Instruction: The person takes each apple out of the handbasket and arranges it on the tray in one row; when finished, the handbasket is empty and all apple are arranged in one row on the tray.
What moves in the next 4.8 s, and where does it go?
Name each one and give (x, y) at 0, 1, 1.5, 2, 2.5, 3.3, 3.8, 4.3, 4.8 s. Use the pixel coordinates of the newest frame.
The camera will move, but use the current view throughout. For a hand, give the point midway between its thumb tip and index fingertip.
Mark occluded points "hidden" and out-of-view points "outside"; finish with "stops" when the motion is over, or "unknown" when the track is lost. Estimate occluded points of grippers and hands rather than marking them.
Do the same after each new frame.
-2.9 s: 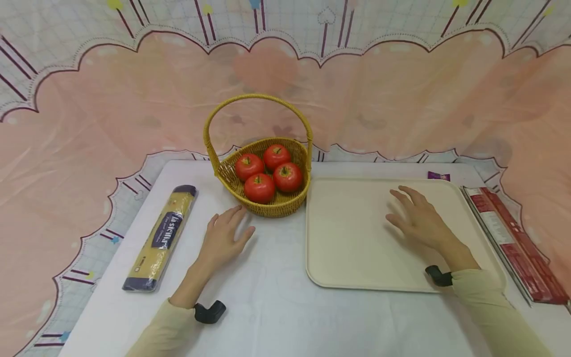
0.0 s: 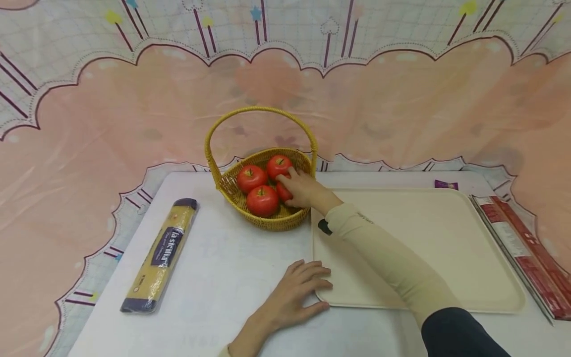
red apple: (288, 189) (286, 192) (288, 194) (293, 194) (304, 192) (318, 199) (326, 199) (332, 200) (340, 199)
left hand: (324, 296) (330, 305) (331, 305) (336, 303) stops
right hand: (273, 191) (273, 192) (277, 193) (280, 193) (293, 192) (307, 199) (315, 196) (320, 198) (329, 196)

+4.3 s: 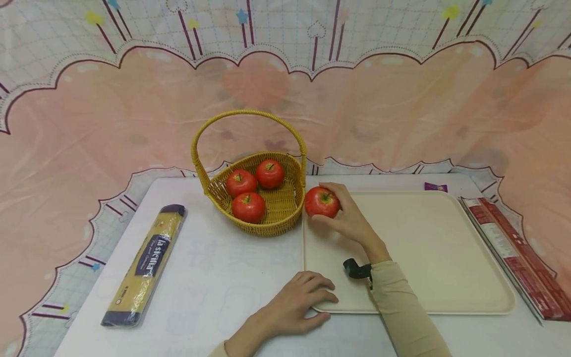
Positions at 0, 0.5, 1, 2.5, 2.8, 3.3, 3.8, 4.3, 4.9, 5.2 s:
red apple: (322, 203) (331, 203) (335, 204) (340, 204) stops
right hand: (310, 202) (319, 200) (322, 201) (328, 199) (328, 199) (329, 196) (326, 191) (313, 191) (296, 197) (288, 201)

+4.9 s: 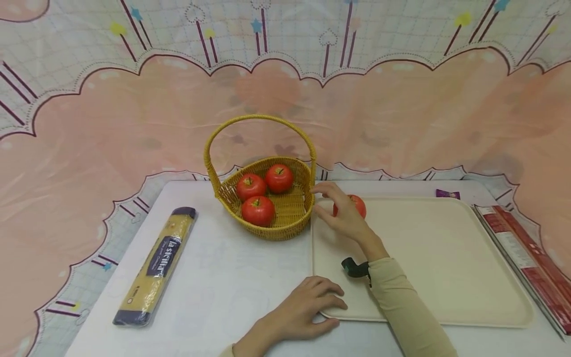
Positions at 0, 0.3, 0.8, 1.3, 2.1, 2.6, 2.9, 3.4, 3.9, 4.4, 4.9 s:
right hand: (306, 201) (297, 205) (285, 207) (274, 211) (263, 215) (254, 210) (249, 210) (245, 215) (244, 218) (248, 214) (250, 210)

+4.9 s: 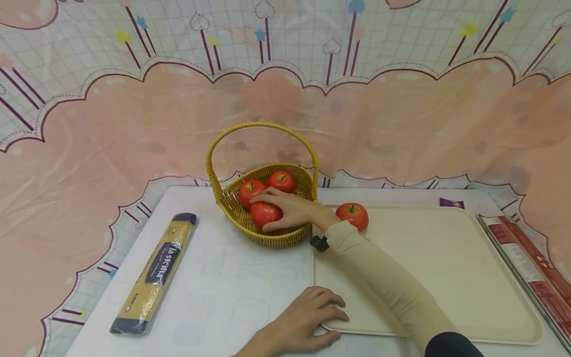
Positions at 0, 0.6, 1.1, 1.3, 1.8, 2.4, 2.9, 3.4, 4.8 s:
red apple: (267, 213) (274, 210) (279, 207) (282, 206) (290, 205) (296, 205) (304, 204) (316, 206) (364, 205)
right hand: (251, 216) (258, 213) (264, 208) (267, 206) (275, 203) (282, 202) (293, 201) (305, 203) (352, 199)

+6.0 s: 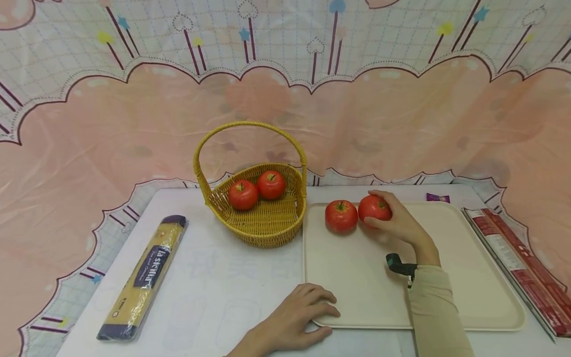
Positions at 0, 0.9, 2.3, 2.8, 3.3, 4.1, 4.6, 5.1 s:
right hand: (361, 204) (359, 207) (307, 189) (280, 188) (265, 188) (257, 189) stops

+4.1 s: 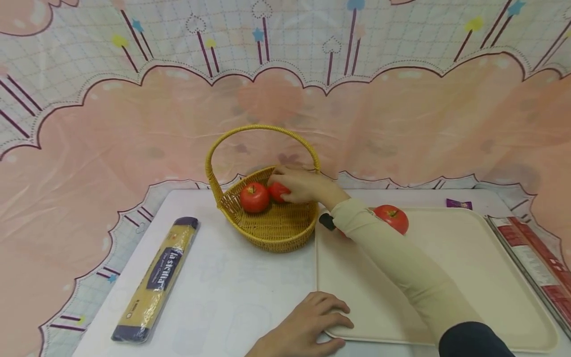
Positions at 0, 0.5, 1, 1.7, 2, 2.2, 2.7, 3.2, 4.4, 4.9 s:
red apple: (282, 189) (282, 189) (280, 187) (283, 191) (282, 193) (281, 193) (277, 193) (279, 193) (293, 201) (299, 203)
right hand: (269, 192) (267, 191) (266, 190) (269, 192) (268, 192) (268, 193) (264, 194) (265, 193) (278, 200) (285, 201)

